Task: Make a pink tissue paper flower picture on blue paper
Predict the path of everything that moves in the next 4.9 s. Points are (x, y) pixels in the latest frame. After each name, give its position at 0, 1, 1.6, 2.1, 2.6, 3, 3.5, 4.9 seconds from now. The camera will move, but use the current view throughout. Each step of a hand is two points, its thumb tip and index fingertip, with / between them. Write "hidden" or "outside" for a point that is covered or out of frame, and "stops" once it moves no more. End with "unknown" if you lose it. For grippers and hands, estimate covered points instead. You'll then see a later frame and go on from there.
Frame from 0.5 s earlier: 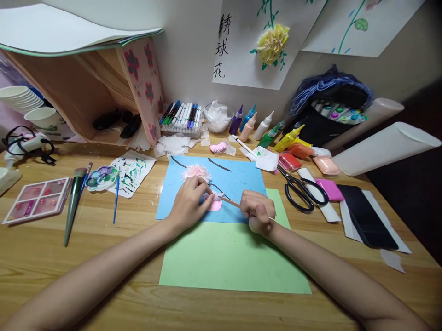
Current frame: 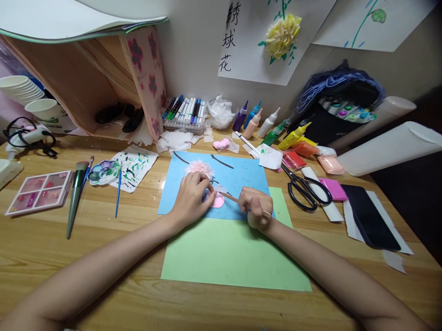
thin wooden craft stick: (244, 204) (222, 190) (228, 188) (223, 187) (284, 143) (244, 139) (251, 159) (244, 204)
small pale pink tissue piece: hidden hidden hidden hidden hidden hidden (230, 162) (219, 190)
left hand: (215, 191)/(212, 191) (205, 191)/(213, 187) (205, 191)/(213, 187) (205, 191)/(211, 189) (204, 192)/(212, 186) (204, 191)/(212, 186) (208, 192)/(214, 184) (214, 191)/(214, 187)
right hand: (253, 198)/(246, 216) (222, 175)/(230, 196) (237, 170)/(239, 195) (209, 175)/(222, 195) (267, 127)/(260, 149) (239, 150)/(236, 151) (241, 166)/(242, 164) (249, 196)/(240, 213)

